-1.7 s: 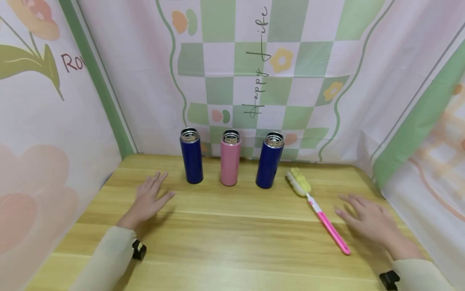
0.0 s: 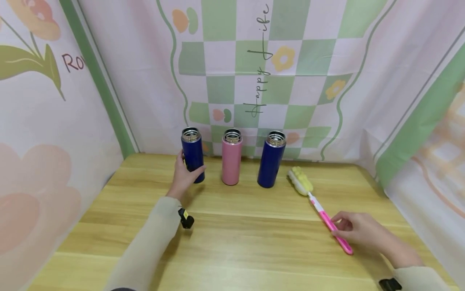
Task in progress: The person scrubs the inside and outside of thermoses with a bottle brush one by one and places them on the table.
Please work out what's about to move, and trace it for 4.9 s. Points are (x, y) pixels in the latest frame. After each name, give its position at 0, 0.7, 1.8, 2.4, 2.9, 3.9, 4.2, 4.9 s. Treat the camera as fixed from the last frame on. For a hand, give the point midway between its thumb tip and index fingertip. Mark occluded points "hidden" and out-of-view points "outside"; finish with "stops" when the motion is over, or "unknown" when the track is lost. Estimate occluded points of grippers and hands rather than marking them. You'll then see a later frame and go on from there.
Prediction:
dark blue thermos: (193, 155) (193, 155) (193, 157) (191, 157) (199, 162) (212, 175) (214, 178) (217, 181)
bottle brush with pink handle and yellow sponge: (320, 209) (322, 208) (330, 185) (336, 184) (341, 183) (345, 184) (343, 183) (329, 176)
left hand: (203, 157) (203, 156) (203, 156) (202, 156) (209, 162) (214, 176) (215, 180) (218, 183)
right hand: (339, 229) (341, 229) (361, 197) (367, 192) (372, 183) (379, 177) (379, 176) (376, 173)

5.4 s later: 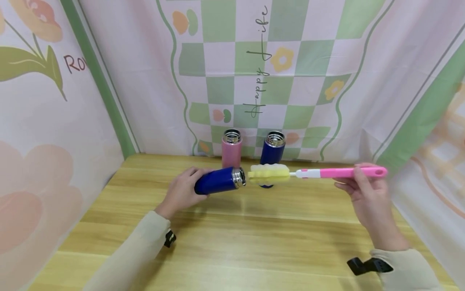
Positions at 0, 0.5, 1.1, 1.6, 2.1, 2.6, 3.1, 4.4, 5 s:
dark blue thermos: (220, 181) (221, 182) (223, 184) (223, 184) (240, 188) (236, 183) (231, 180) (226, 181) (224, 183)
bottle brush with pink handle and yellow sponge: (318, 174) (306, 176) (301, 178) (294, 177) (274, 184) (271, 180) (273, 175) (282, 176) (281, 177)
left hand: (221, 183) (223, 184) (225, 185) (227, 185) (241, 188) (238, 185) (234, 182) (227, 184) (227, 185)
right hand: (365, 171) (352, 173) (346, 173) (337, 172) (296, 180) (293, 175) (311, 167) (325, 166) (323, 169)

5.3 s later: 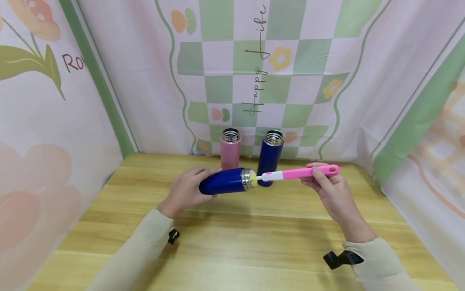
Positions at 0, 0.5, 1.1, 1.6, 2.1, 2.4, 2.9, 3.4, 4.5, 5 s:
dark blue thermos: (225, 182) (234, 182) (236, 181) (233, 181) (230, 184) (227, 185) (229, 186) (226, 186) (218, 187) (221, 188)
bottle brush with pink handle and yellow sponge: (278, 175) (272, 178) (270, 178) (272, 177) (276, 174) (280, 175) (292, 173) (298, 172) (313, 177) (301, 172)
left hand: (228, 183) (236, 184) (237, 183) (235, 183) (232, 187) (229, 187) (232, 188) (228, 189) (220, 189) (223, 190)
right hand: (319, 168) (298, 175) (290, 174) (296, 171) (316, 164) (322, 164) (334, 161) (341, 160) (356, 162) (346, 161)

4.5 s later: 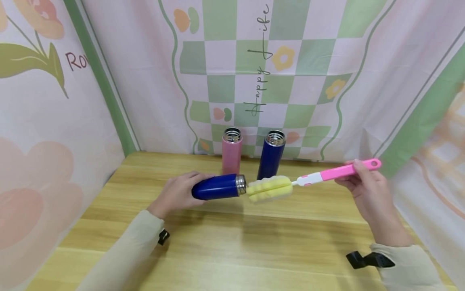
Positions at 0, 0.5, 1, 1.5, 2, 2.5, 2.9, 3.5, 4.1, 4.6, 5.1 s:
bottle brush with pink handle and yellow sponge: (315, 178) (303, 173) (306, 168) (306, 180) (307, 181) (305, 178) (306, 171) (306, 169) (308, 171) (313, 169) (309, 165)
left hand: (221, 189) (224, 189) (225, 190) (225, 187) (223, 185) (225, 187) (226, 188) (227, 189) (226, 185) (228, 181) (228, 179)
right hand: (358, 164) (348, 163) (349, 163) (346, 167) (348, 167) (350, 166) (352, 164) (351, 165) (352, 167) (359, 165) (357, 164)

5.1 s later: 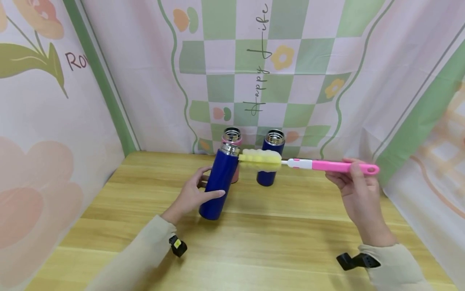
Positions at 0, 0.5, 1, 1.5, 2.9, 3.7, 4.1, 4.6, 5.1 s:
dark blue thermos: (220, 181) (220, 181) (218, 174) (212, 168) (214, 179) (219, 182) (220, 179) (213, 173) (208, 169)
bottle brush with pink handle and yellow sponge: (309, 164) (301, 163) (291, 166) (285, 182) (287, 178) (297, 160) (294, 160) (286, 173) (284, 189)
left hand: (228, 178) (227, 173) (220, 165) (213, 160) (219, 169) (222, 170) (221, 168) (212, 162) (208, 159)
right hand: (356, 163) (347, 166) (336, 169) (330, 178) (332, 172) (341, 163) (339, 165) (330, 172) (328, 179)

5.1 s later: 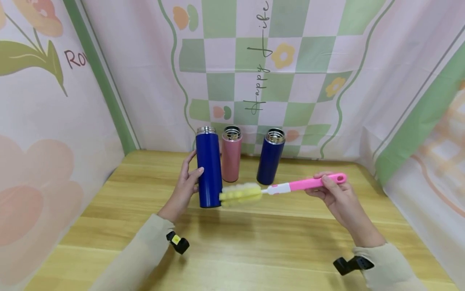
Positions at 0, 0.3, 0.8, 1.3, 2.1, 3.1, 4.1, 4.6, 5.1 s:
dark blue thermos: (209, 168) (209, 168) (209, 173) (213, 178) (217, 180) (212, 172) (207, 170) (208, 173) (214, 179)
bottle brush with pink handle and yellow sponge: (284, 188) (283, 191) (284, 186) (288, 175) (296, 159) (285, 174) (283, 189) (282, 182) (290, 168)
left hand: (208, 158) (207, 159) (214, 164) (219, 169) (222, 171) (212, 161) (208, 161) (214, 164) (219, 169)
right hand: (328, 178) (327, 180) (329, 177) (334, 169) (342, 162) (330, 172) (327, 178) (327, 175) (336, 168)

